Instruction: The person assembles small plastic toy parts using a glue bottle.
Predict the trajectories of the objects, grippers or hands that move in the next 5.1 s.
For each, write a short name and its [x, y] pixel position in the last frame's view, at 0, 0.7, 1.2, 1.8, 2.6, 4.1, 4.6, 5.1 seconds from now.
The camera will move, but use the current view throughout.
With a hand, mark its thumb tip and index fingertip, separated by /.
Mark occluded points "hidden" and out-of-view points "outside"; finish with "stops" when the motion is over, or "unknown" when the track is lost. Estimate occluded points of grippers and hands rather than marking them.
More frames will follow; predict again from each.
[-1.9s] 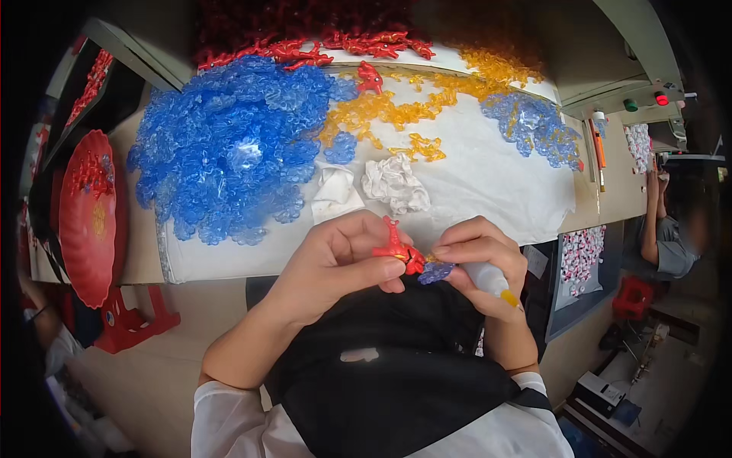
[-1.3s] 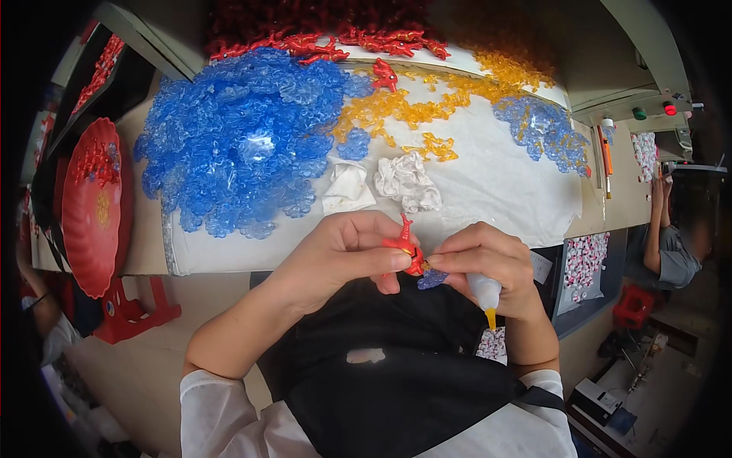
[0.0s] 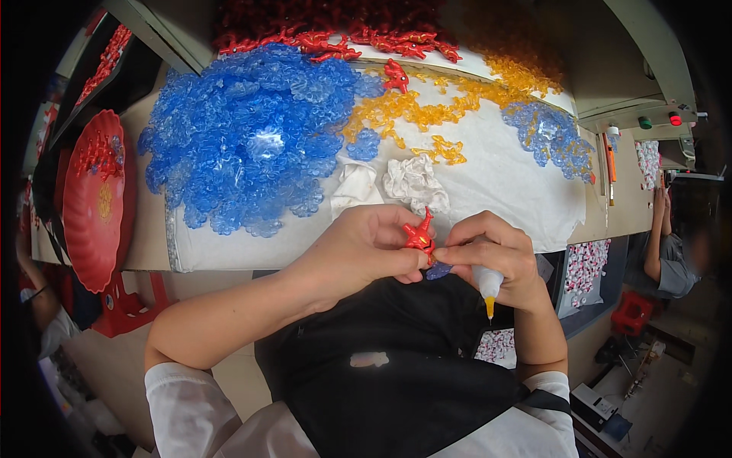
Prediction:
glue bottle with yellow nozzle: [488, 282] [490, 273] [512, 241] [523, 241] [539, 243] [541, 249] [531, 227] [512, 235]
red toy figure: [420, 236] [427, 218] [78, 191] [89, 166] [68, 193] [68, 193] [68, 193] hidden
blue toy base with yellow peg: [438, 270] [447, 251] [89, 191] [99, 169] [77, 193] [77, 193] [77, 193] hidden
red toy figure: [396, 76] [396, 76] [396, 76] [396, 76] [396, 76] hidden hidden [373, 172]
left hand: [428, 259]/[430, 238] [417, 246]/[424, 223] [81, 196]/[74, 185] [95, 176]/[82, 162] [428, 168]/[443, 124] [425, 103]/[421, 99] [417, 92]/[418, 82] [367, 174]/[382, 139]
right hand: [450, 270]/[441, 253] [447, 248]/[446, 237] [480, 223]/[490, 198] [498, 225]/[510, 199] [515, 229]/[526, 204] [524, 250]/[538, 227] [514, 231]/[525, 202] [506, 247]/[524, 211]

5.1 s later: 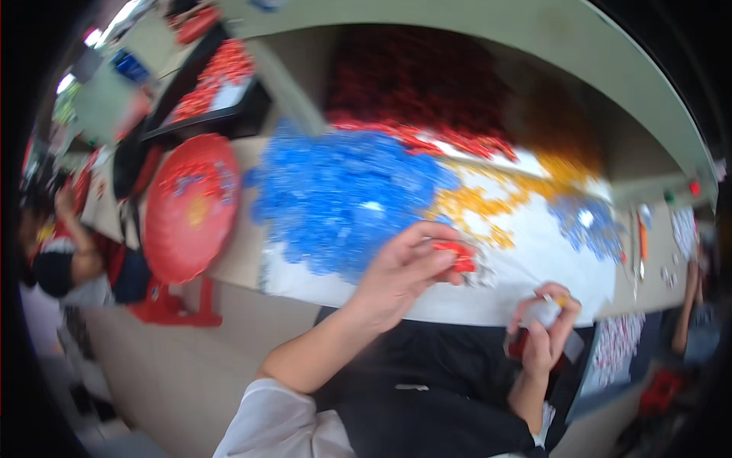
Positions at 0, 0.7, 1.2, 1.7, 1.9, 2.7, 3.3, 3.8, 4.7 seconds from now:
glue bottle with yellow nozzle: [543, 313] [539, 350] [526, 356] [521, 356] [526, 359] [529, 355] [598, 275] [556, 328] [534, 337]
red toy figure: [455, 256] [471, 297] [472, 299] [472, 300] [472, 301] [475, 298] [465, 282] [459, 284] [471, 306]
blue toy base with yellow peg: hidden hidden hidden hidden hidden hidden hidden [553, 301] [499, 328]
left hand: [451, 257]/[463, 234] [463, 307]/[471, 283] [464, 311]/[473, 286] [465, 310]/[472, 288] [464, 310]/[471, 288] [460, 302]/[471, 286] [454, 290]/[460, 271] [454, 298]/[460, 277] [462, 312]/[471, 293]
right hand: [537, 321]/[554, 294] [515, 366]/[550, 342] [493, 369]/[535, 348] [489, 369]/[530, 348] [494, 373]/[535, 350] [497, 367]/[539, 348] [588, 268]/[596, 249] [552, 322]/[560, 298] [497, 332]/[507, 317]

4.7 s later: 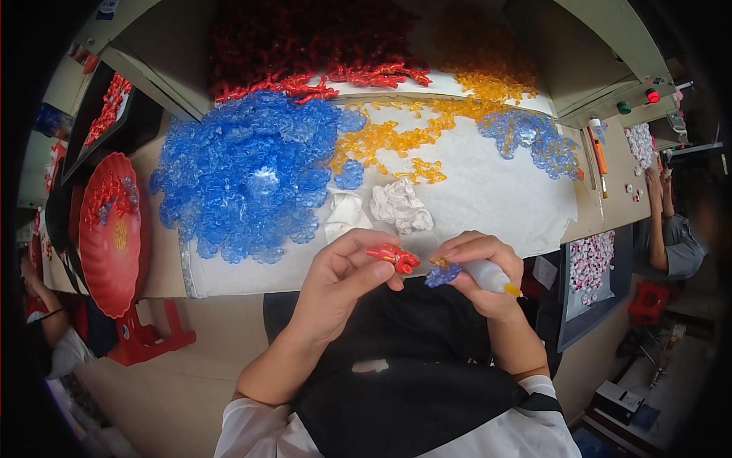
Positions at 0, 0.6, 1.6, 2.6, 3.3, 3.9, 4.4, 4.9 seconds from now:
glue bottle with yellow nozzle: [488, 276] [484, 276] [481, 286] [475, 300] [467, 300] [459, 303] [463, 304] [459, 294]
red toy figure: [395, 258] [404, 262] [406, 265] [408, 269] [404, 264] [398, 266] stops
blue toy base with yellow peg: [441, 274] [437, 279] [434, 283] [429, 292] [426, 289] [421, 290] [424, 291] [418, 285]
left hand: [388, 267]/[396, 241] [397, 269]/[403, 246] [400, 273]/[405, 250] [402, 271]/[411, 259] [406, 282]/[411, 255] [399, 285]/[406, 262] stops
right hand: [441, 279]/[447, 259] [434, 278]/[438, 260] [437, 279]/[433, 266] [443, 290]/[429, 276] [438, 287]/[426, 272] [431, 288]/[416, 277] stops

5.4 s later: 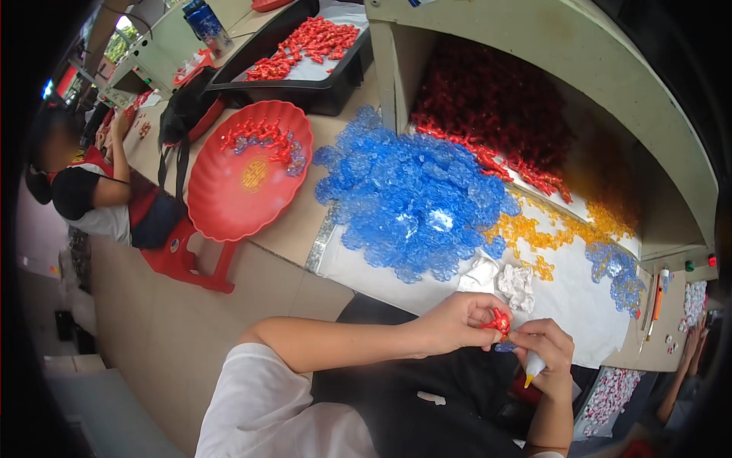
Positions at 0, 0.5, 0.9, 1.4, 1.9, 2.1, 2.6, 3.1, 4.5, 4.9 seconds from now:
glue bottle with yellow nozzle: [534, 364] [559, 353] [562, 352] [573, 376] [576, 365] [583, 328] [573, 344] [557, 346] [540, 379] [550, 380]
red toy figure: [499, 322] [356, 198] [359, 265] [577, 275] stops
blue toy base with yellow peg: [503, 346] [390, 203] [381, 275] [571, 282] stops
red toy figure: hidden hidden hidden hidden hidden [545, 176] [517, 240] [493, 303] [498, 318] [497, 315]
left hand: [500, 336]/[509, 324] [359, 219]/[365, 189] [352, 272]/[369, 249] [570, 280]/[578, 271] [558, 202]/[564, 189] [543, 178]/[544, 163] [514, 235]/[519, 230] [493, 312]/[497, 294] [492, 326]/[499, 305] [489, 322]/[500, 308]
right hand: [513, 348]/[514, 336] [542, 334]/[551, 322] [547, 337]/[556, 326] [562, 360]/[575, 350] [567, 346]/[577, 336] [572, 314]/[582, 301] [556, 332]/[581, 313] [541, 358]/[559, 333] [505, 392]/[550, 372] [514, 394]/[561, 375]

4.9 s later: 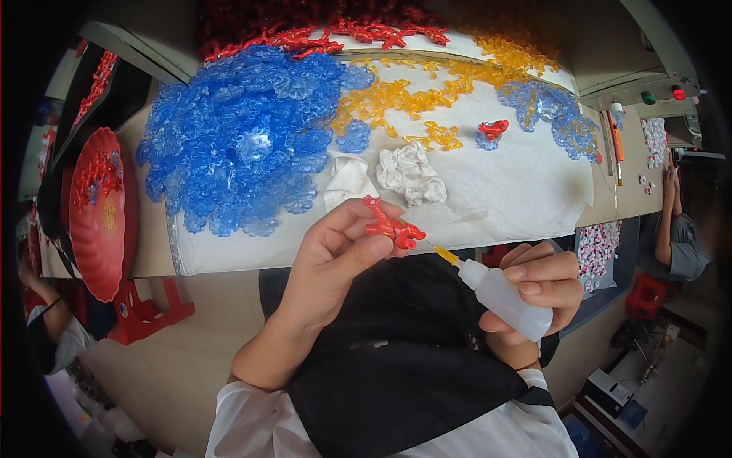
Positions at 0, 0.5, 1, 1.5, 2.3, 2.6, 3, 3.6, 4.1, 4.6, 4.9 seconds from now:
glue bottle with yellow nozzle: [507, 299] [501, 287] [564, 148] [564, 180] [550, 253] [517, 267] [517, 277] [514, 284] [506, 298] [501, 304] [498, 293]
red toy figure: [395, 227] [387, 227] [360, 214] [380, 215] [412, 230] [415, 248] [419, 254] [422, 255] [421, 255] [423, 257] [421, 242]
blue toy base with yellow peg: hidden hidden hidden [543, 153] [503, 246] [470, 263] [462, 272] [457, 276] [447, 284] [445, 290] [445, 274]
left hand: [386, 242]/[395, 215] [373, 236]/[385, 208] [344, 220]/[357, 194] [365, 222]/[376, 195] [390, 235]/[402, 214] [403, 253]/[419, 233] [408, 260]/[424, 240] [415, 264]/[426, 245] [412, 262]/[424, 248] [420, 260]/[429, 255] [427, 266]/[430, 236]
right hand: [462, 329]/[521, 292] [467, 306]/[519, 276] [550, 140]/[556, 120] [543, 169]/[548, 157] [508, 248]/[514, 232] [470, 272]/[473, 250] [464, 273]/[461, 251] [460, 277]/[459, 261] [457, 284]/[451, 264] [460, 288]/[448, 271] [460, 273]/[451, 255]

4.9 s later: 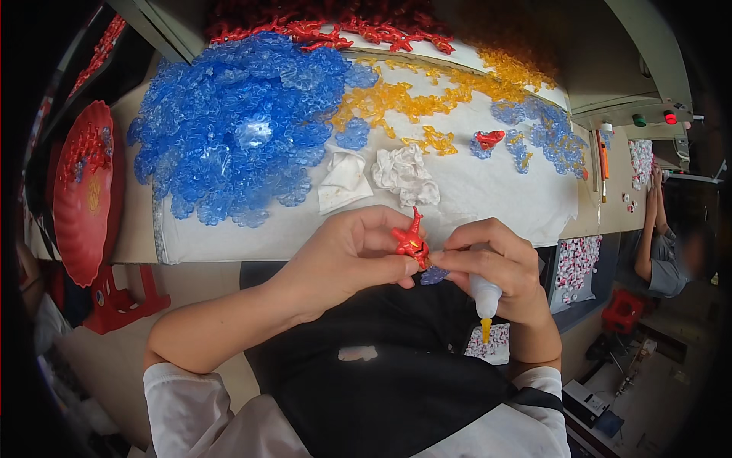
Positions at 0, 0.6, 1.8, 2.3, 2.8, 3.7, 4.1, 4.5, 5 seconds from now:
glue bottle with yellow nozzle: [485, 295] [483, 293] [540, 262] [526, 242] [518, 247] [535, 254] [531, 246] [525, 236] [506, 234]
red toy figure: [412, 243] [410, 238] [470, 187] [80, 205] [117, 177] hidden hidden [127, 172] hidden
blue toy base with yellow peg: [433, 275] [430, 273] [471, 203] [96, 198] [131, 182] hidden hidden [137, 178] hidden
left hand: [417, 266]/[420, 237] [417, 266]/[420, 240] [458, 201]/[477, 173] [78, 215]/[69, 197] [108, 199]/[102, 174] [147, 93]/[138, 95] [374, 38]/[374, 34] [392, 30]/[381, 28] [338, 63]/[367, 64]
right hand: [448, 275]/[441, 256] [444, 276]/[435, 257] [515, 236]/[528, 221] [504, 225]/[509, 214] [492, 229]/[498, 218] [513, 235]/[520, 225] [508, 225]/[512, 215] [502, 219]/[508, 208] [487, 243]/[500, 210]

